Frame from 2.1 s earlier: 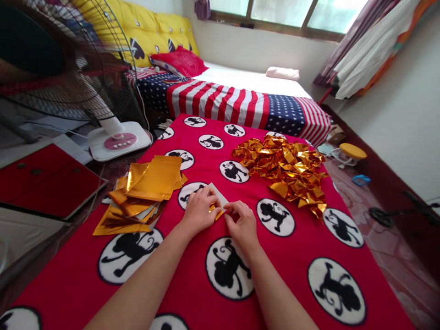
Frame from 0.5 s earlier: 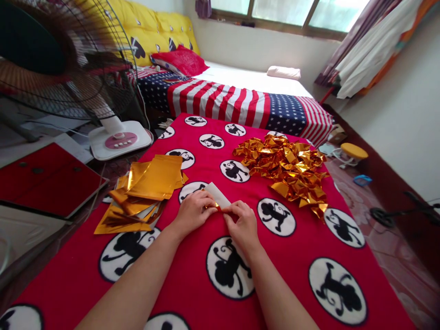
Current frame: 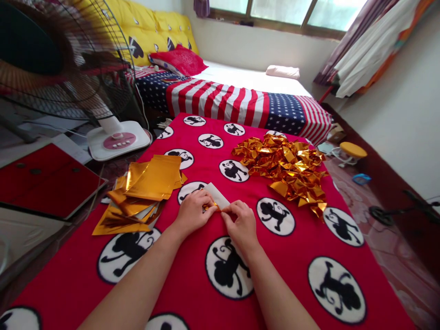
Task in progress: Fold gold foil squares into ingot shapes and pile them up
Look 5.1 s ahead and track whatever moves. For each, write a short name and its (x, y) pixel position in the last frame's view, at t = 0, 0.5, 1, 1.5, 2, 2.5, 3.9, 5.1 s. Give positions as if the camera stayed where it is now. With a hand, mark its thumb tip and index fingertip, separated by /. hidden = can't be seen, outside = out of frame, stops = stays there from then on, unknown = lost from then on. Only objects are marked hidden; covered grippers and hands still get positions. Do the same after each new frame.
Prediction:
right hand: (224, 213)/(223, 215) (223, 209)/(225, 215) (223, 210)/(225, 215) (223, 210)/(225, 213) (222, 210)/(216, 207) (220, 207)/(216, 206) (214, 220)/(212, 207) unknown

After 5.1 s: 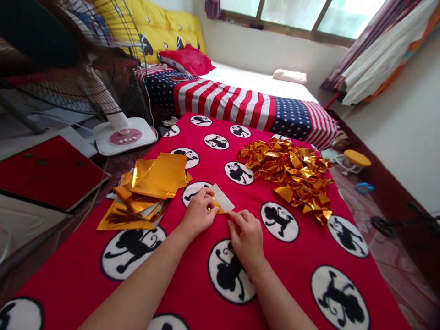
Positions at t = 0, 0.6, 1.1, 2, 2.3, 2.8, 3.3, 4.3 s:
gold foil sheet with white backing: (220, 200) (220, 200) (220, 200) (220, 201) (220, 200) (220, 200) (220, 201) (230, 208)
left hand: (216, 208)/(214, 212) (216, 208)/(214, 212) (216, 209)/(214, 213) (217, 208)/(214, 212) (216, 208)/(214, 212) (212, 208)/(216, 209) (214, 208)/(219, 212) (222, 218)/(224, 218)

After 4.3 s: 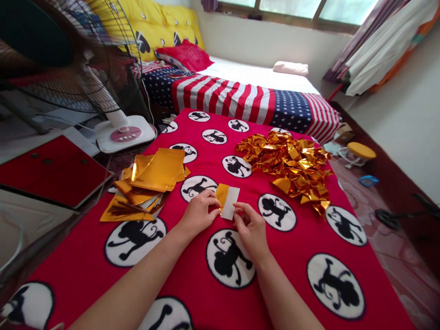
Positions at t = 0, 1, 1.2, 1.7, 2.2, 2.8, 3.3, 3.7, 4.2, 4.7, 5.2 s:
right hand: (237, 215)/(234, 206) (232, 215)/(224, 217) (228, 212)/(226, 213) (229, 208)/(229, 210) (228, 207)/(228, 209) (228, 206)/(228, 210) (228, 206)/(228, 210) (228, 211)/(229, 207) (226, 213)/(228, 213) (226, 212)/(227, 210) (228, 208)/(227, 208)

